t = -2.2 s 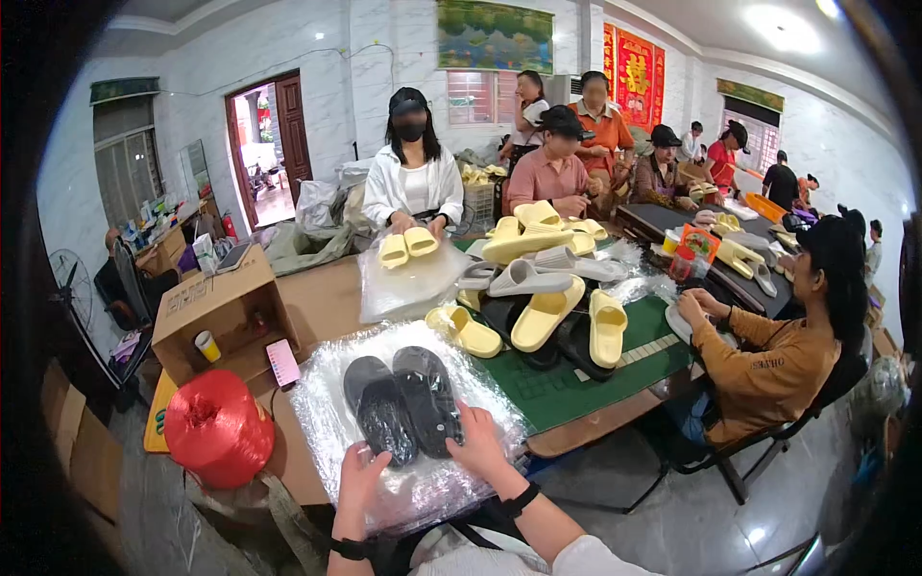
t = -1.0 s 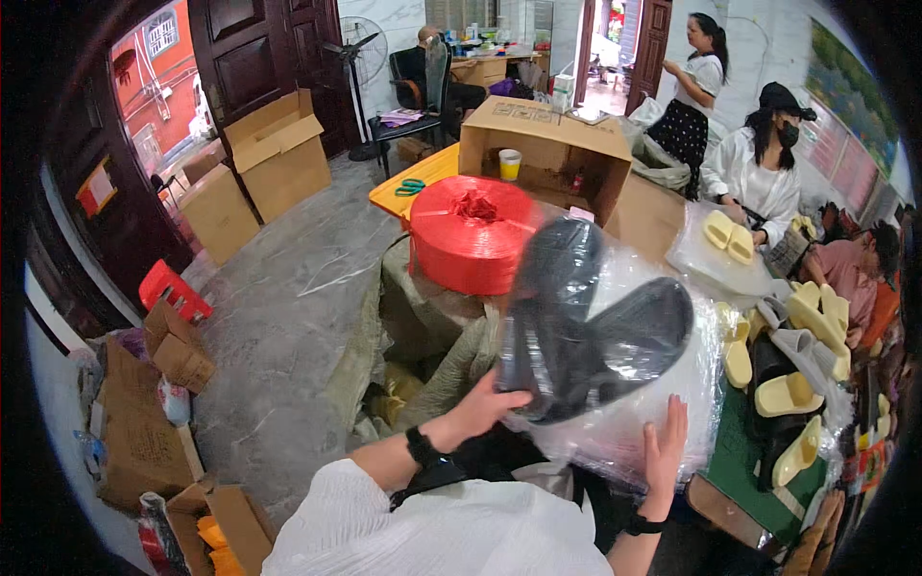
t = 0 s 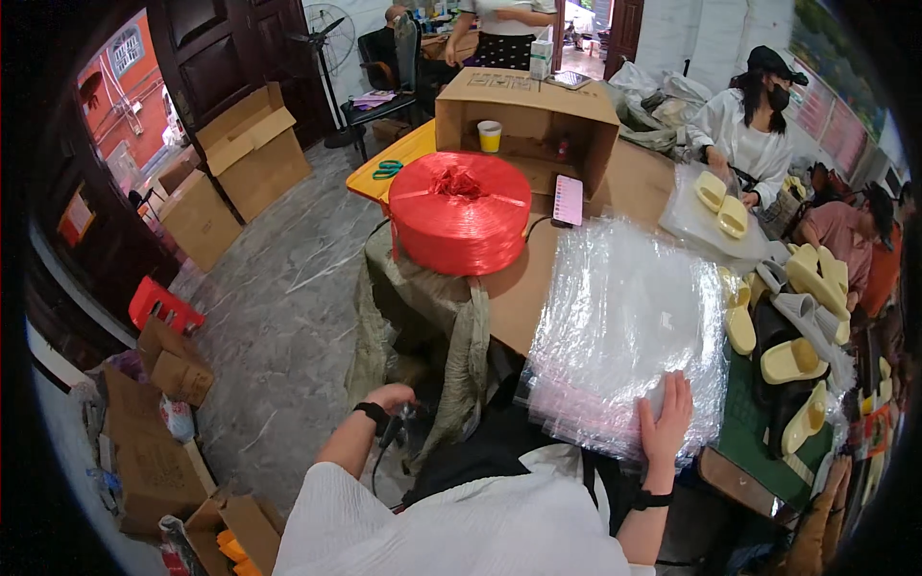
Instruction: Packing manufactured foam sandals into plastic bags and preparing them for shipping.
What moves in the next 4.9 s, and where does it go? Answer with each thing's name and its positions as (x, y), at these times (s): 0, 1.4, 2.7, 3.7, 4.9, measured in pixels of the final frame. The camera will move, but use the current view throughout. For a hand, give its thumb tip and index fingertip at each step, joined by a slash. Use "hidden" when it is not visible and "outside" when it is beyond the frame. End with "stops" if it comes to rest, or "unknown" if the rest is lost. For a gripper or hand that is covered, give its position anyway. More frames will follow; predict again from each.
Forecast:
pair of yellow foam sandals: (797, 384) (797, 384) (790, 389) (799, 387) (661, 333)
left hand: (413, 402)/(412, 400) (386, 337)/(376, 342) (597, 392)/(609, 361) (604, 396)/(614, 363) (608, 395)/(619, 361)
right hand: (646, 403)/(672, 375) (641, 404)/(670, 375) (783, 439)/(783, 460) (815, 452)/(822, 445) (663, 346)/(681, 333)

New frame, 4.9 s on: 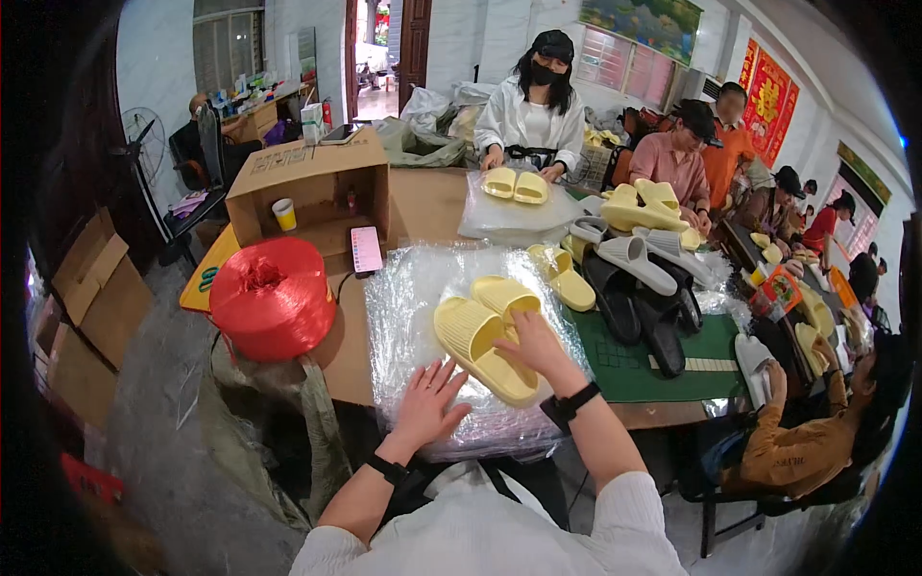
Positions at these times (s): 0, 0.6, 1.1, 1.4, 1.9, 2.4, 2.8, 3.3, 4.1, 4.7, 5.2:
pair of yellow foam sandals: (491, 331) (551, 343) (600, 397) (611, 404) (510, 450) (507, 401) (481, 347) (488, 335) stops
clear plastic bag: (454, 346) (454, 346) (454, 346) (474, 345) (471, 338) (473, 350) (479, 350) (485, 344) (472, 346) stops
left hand: (468, 407)/(463, 373) (472, 416)/(463, 376) (480, 422)/(482, 384) (469, 388)/(477, 378) (484, 369)/(493, 366) (527, 421)/(536, 394) (531, 447)/(547, 418) (475, 413)/(480, 374) (433, 422)/(433, 387) (392, 291)/(389, 278) (342, 240)/(336, 242)
right hand: (500, 341)/(512, 321) (555, 340)/(564, 346) (607, 398)/(604, 398) (612, 412)/(615, 394) (531, 467)/(527, 445) (515, 423)/(519, 413) (477, 345)/(490, 349) (483, 427)/(489, 396) (497, 410)/(506, 372) (509, 413)/(516, 378) (524, 410)/(532, 375)

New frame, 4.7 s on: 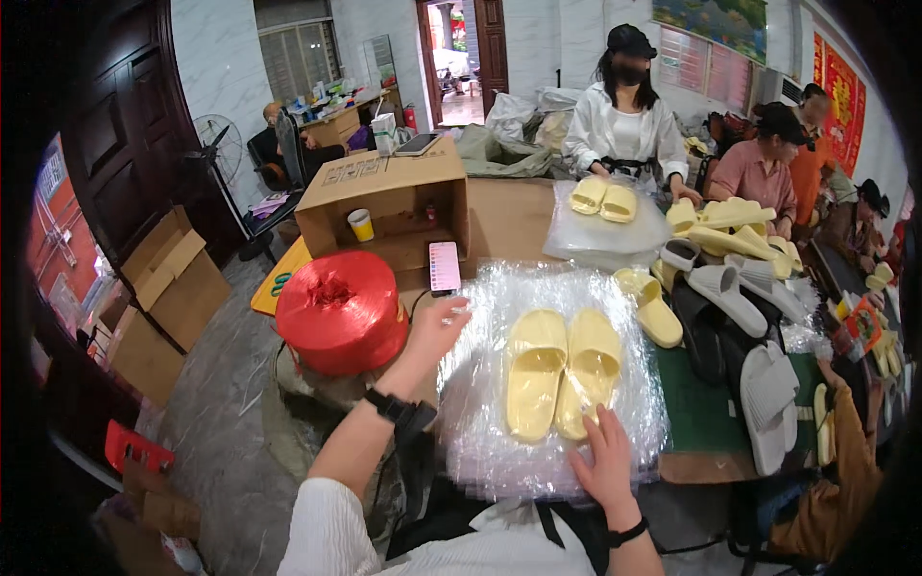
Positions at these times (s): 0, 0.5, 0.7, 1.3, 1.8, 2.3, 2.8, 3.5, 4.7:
left hand: (469, 314)/(466, 300) (426, 250)/(420, 252) (365, 226)/(361, 227) (412, 221)/(409, 217) (407, 221)/(400, 218) (405, 226)/(394, 231) (551, 341)/(552, 351) outside (480, 418)/(469, 409)
right hand: (575, 453)/(588, 418) (590, 452)/(605, 416) (589, 453)/(600, 418) (599, 450)/(609, 434) (595, 450)/(607, 431) (591, 452)/(601, 425) (590, 434)/(602, 412) (588, 421)/(601, 402) (647, 411)/(639, 418)

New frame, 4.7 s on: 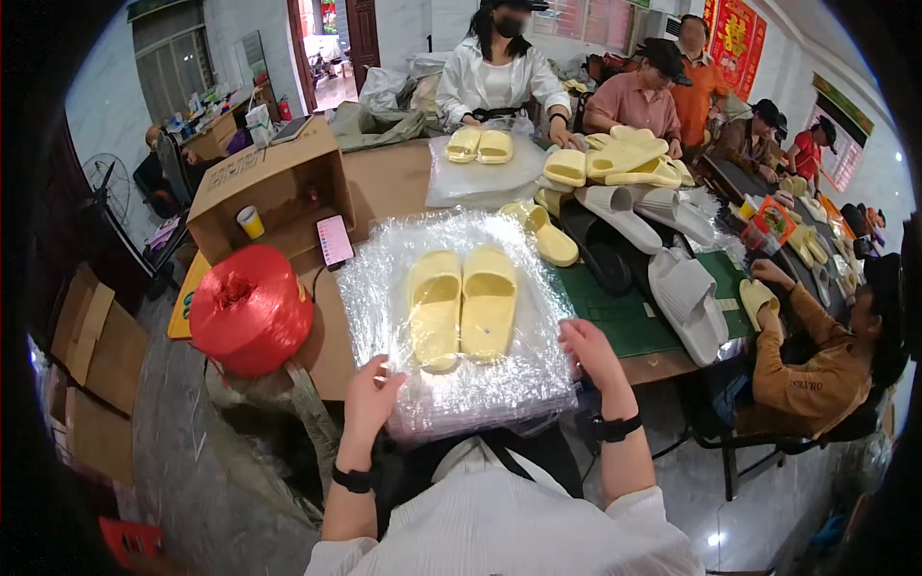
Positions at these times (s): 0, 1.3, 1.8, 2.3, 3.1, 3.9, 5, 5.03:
pair of yellow foam sandals: (462, 305) (477, 314) (480, 307) (480, 308) (499, 292) (384, 321) (301, 440) (294, 441)
clear plastic bag: (461, 320) (474, 317) (477, 313) (478, 311) (499, 296) (395, 322) (306, 442) (299, 443)
left hand: (403, 374)/(390, 369) (404, 379)/(413, 374) (449, 376)/(425, 349) (466, 366)/(458, 348) (456, 383)/(452, 351) (383, 422)/(370, 392) (300, 451)/(304, 445) (292, 449)/(295, 442)
right hand: (561, 327)/(557, 336) (571, 346)/(568, 334) (556, 338)/(569, 325) (525, 352)/(551, 328) (514, 365)/(526, 338) (492, 390)/(503, 342) stops

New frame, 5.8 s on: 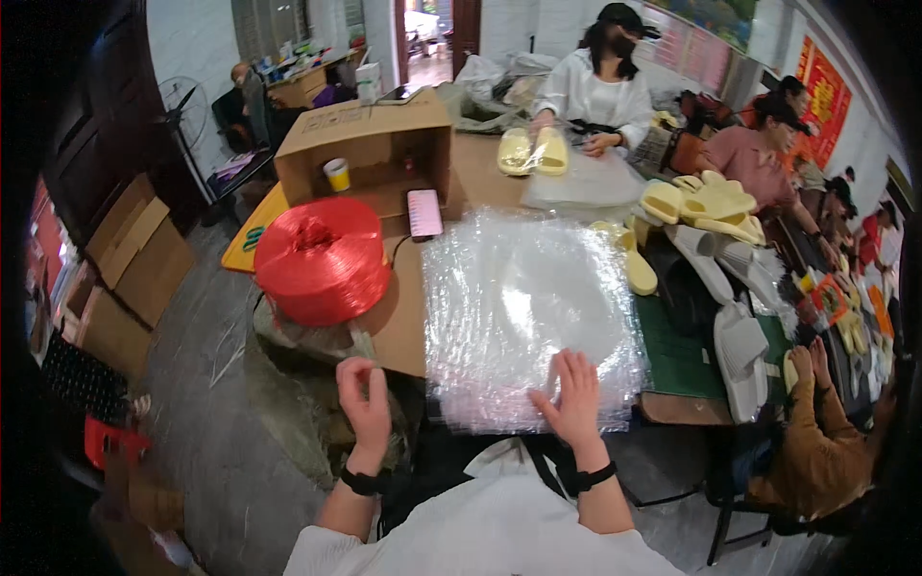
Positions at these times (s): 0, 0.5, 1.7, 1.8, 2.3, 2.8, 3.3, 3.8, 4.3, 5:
pair of light grey foam sandals: (740, 357) (740, 357) (743, 371) (727, 356) (700, 407) (682, 385) (565, 347) (557, 334) (585, 349) (681, 379)
left hand: (376, 372)/(372, 366) (504, 378)/(507, 351) (500, 375)/(501, 349) (500, 376)/(499, 351) (506, 377)/(505, 350) (507, 378)/(507, 349) (505, 378)/(504, 349) (508, 378)/(506, 346) (509, 377)/(506, 350) (523, 399)/(535, 369)
right hand: (533, 396)/(563, 356) (525, 392)/(556, 356) (734, 360)/(738, 350) (731, 359)/(733, 354) (707, 411)/(714, 402) (701, 395)/(700, 380) (555, 348)/(570, 327) (560, 336)/(572, 335) (585, 348)/(595, 354) (689, 388)/(680, 389)

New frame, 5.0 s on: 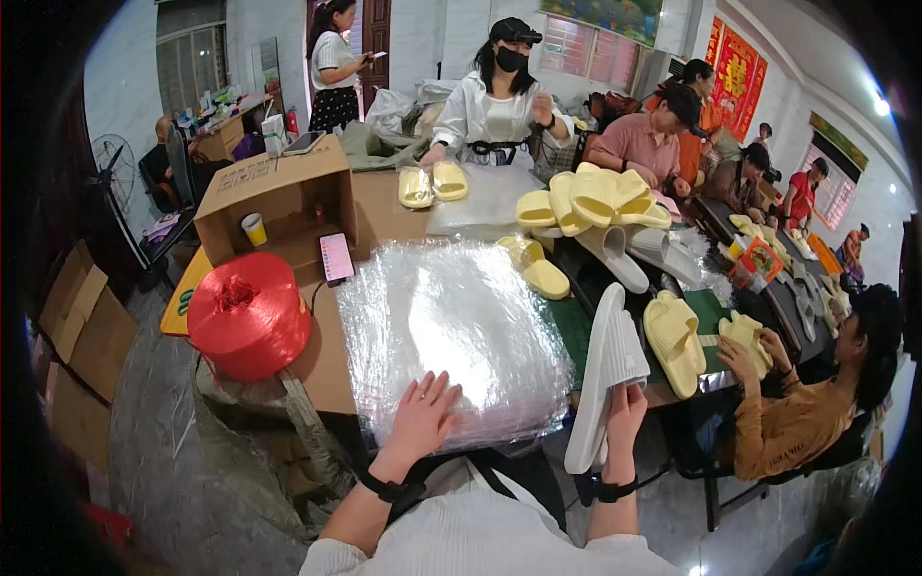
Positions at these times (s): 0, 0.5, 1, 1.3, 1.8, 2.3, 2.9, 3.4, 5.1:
pair of light grey foam sandals: (608, 372) (535, 419) (525, 429) (485, 392) (467, 332) (468, 343) (468, 343) (461, 337) (463, 337)
left hand: (456, 421)/(460, 390) (446, 374)/(449, 366) (473, 394)/(484, 369) (496, 415)/(511, 385) (445, 412)/(460, 388) (393, 426)/(395, 403) (395, 442)/(405, 423) (408, 396)/(401, 409) (455, 459)/(476, 467)
right hand: (619, 378)/(610, 380) (561, 429)/(558, 413) (527, 431)/(538, 430) (498, 402)/(503, 397) (462, 337)/(476, 323) (559, 411)/(557, 400) (558, 405)/(555, 405) (544, 372)/(549, 376) (473, 389)/(475, 364)

